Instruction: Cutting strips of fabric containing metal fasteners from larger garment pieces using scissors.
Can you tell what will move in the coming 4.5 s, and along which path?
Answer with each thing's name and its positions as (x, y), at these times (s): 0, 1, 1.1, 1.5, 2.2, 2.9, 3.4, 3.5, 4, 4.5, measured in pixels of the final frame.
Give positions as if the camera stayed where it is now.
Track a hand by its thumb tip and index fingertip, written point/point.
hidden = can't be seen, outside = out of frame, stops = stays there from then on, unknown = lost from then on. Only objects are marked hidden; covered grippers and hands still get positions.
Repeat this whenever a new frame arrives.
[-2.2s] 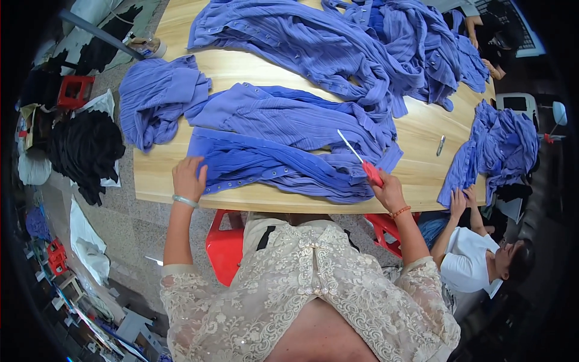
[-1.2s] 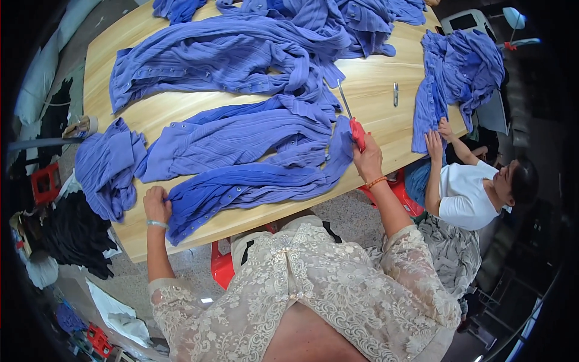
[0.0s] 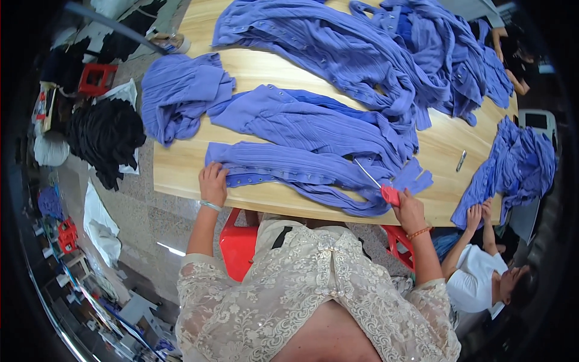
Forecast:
red-handled scissors: (384, 190) (299, 183) (287, 179) (288, 178) (322, 189) (304, 183) (338, 195) (338, 194) (295, 176) (359, 204)
purple ribbed garment with snaps: (299, 170) (282, 163) (280, 160) (278, 160) (287, 164) (282, 163) (288, 162) (288, 162) (286, 158) (291, 162)
left hand: (224, 177)/(225, 170) (266, 186)/(257, 167) (265, 186)/(256, 167) (258, 186)/(248, 165) (288, 188)/(273, 167) (273, 186)/(260, 166) (303, 198)/(293, 174) (302, 197)/(292, 174) (297, 197)/(289, 175) (314, 202)/(313, 178)
right hand: (395, 203)/(399, 193) (316, 192)/(317, 183) (303, 188)/(307, 180) (300, 189)/(306, 179) (335, 200)/(333, 189) (318, 194)/(320, 184) (349, 206)/(348, 196) (349, 205)/(349, 195) (311, 189)/(315, 180) (367, 214)/(367, 205)

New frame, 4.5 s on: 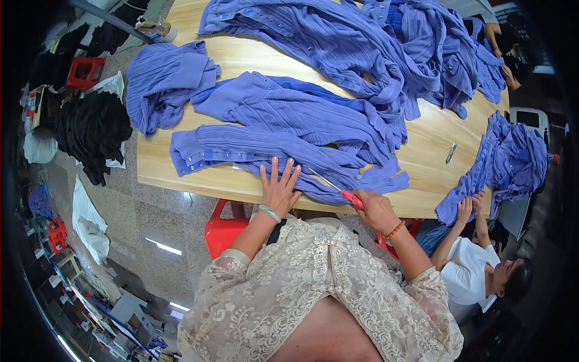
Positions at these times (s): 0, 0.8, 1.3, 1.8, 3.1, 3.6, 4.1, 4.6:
red-handled scissors: (346, 194) (331, 146) (359, 182) (350, 193) (347, 195) (380, 185) (349, 100) (323, 168)
purple ribbed garment with snaps: (276, 151) (293, 151) (300, 153) (295, 152) (301, 147) (297, 141) (271, 140) (271, 140)
purple ribbed garment with snaps: (294, 110) (294, 110) (294, 110) (294, 110) (294, 110) (294, 110) (296, 111) (287, 130)
left hand: (299, 192)/(299, 167) (284, 190)/(287, 163) (316, 204)/(322, 179) (317, 202)/(322, 176) (329, 206)/(344, 186) (326, 165)/(326, 149) (258, 81)/(260, 60) (191, 114)/(201, 97)
right hand: (354, 204)/(354, 194) (331, 164)/(333, 154) (365, 196)/(363, 184) (360, 208)/(359, 198) (359, 210)/(363, 204) (380, 195)/(388, 196) (347, 131)/(360, 115) (338, 190)/(345, 173)

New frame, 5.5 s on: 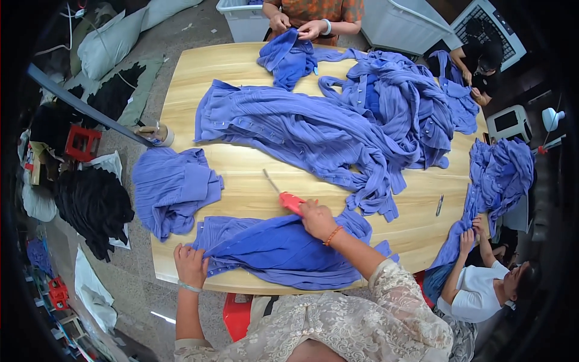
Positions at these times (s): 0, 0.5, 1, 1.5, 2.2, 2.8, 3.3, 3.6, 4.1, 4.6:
red-handled scissors: (285, 197) (340, 250) (334, 258) (323, 269) (230, 252) (296, 254) (300, 261) (301, 256) (339, 239) (379, 232)
purple ribbed garment with snaps: (276, 244) (279, 245) (277, 250) (263, 249) (269, 236) (270, 242) (270, 242) (270, 242) (282, 249) (305, 247)
bundle of purple ribbed fabric: (174, 188) (174, 188) (174, 188) (174, 188) (174, 188) (174, 188) (175, 184) (204, 165) (201, 169) (201, 169)
left hand: (206, 260)/(203, 249) (200, 257)/(201, 243) (193, 256)/(193, 250) (243, 261)/(228, 249) (250, 257)/(238, 248) (203, 240)/(190, 226) (205, 205)/(183, 176) (237, 188)/(221, 157) (235, 241)/(221, 220) (276, 244)/(269, 228)
right hand: (308, 213)/(305, 204) (358, 267)/(358, 257) (351, 272)/(350, 264) (337, 274)/(331, 264) (250, 259)/(252, 251) (308, 264)/(306, 255) (311, 270)/(306, 258) (311, 266)/(307, 256) (338, 253)/(337, 243) (378, 245)/(379, 239)

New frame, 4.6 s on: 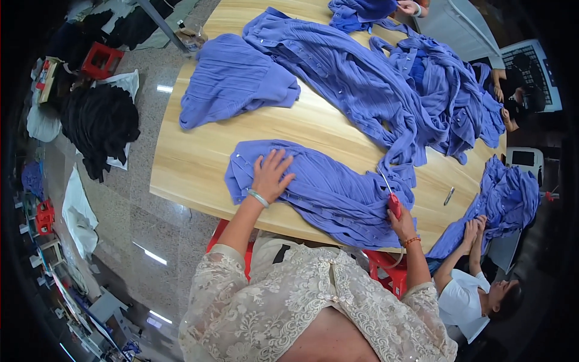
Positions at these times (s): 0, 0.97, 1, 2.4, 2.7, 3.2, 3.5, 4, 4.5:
red-handled scissors: (393, 199) (312, 207) (317, 208) (324, 198) (339, 197) (362, 168) (367, 181) (343, 213) (380, 189)
purple ribbed garment with snaps: (321, 188) (325, 181) (324, 179) (322, 182) (324, 185) (327, 182) (325, 181) (327, 177) (342, 184)
left hand: (292, 176)/(289, 158) (285, 202)/(281, 185) (285, 202)/(282, 184) (292, 210)/(289, 191) (302, 199)/(303, 183) (301, 187)/(305, 170) (313, 215)/(320, 196) (315, 209)/(317, 193) (327, 188)/(332, 174)
right hand: (388, 211)/(391, 206) (328, 221)/(325, 210) (331, 221)/(327, 210) (333, 213)/(331, 200) (343, 211)/(343, 196) (368, 189)/(367, 179) (370, 198)/(371, 188) (356, 228)/(357, 220) (384, 204)/(384, 193)

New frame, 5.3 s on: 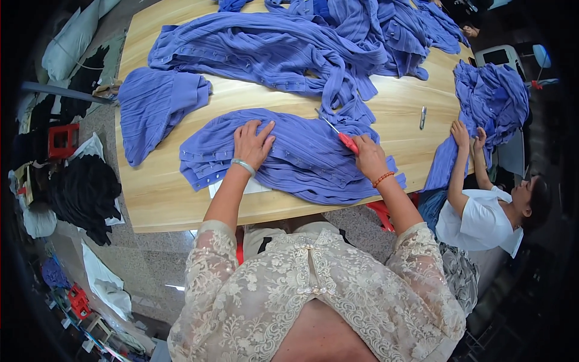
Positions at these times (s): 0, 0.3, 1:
red-handled scissors: (343, 138) (353, 144) (310, 178)
left hand: (272, 139)/(272, 123) (277, 156)/(278, 131) (272, 175)/(276, 150)
right hand: (359, 150)/(353, 140) (362, 158)/(356, 145) (323, 191)/(326, 186)

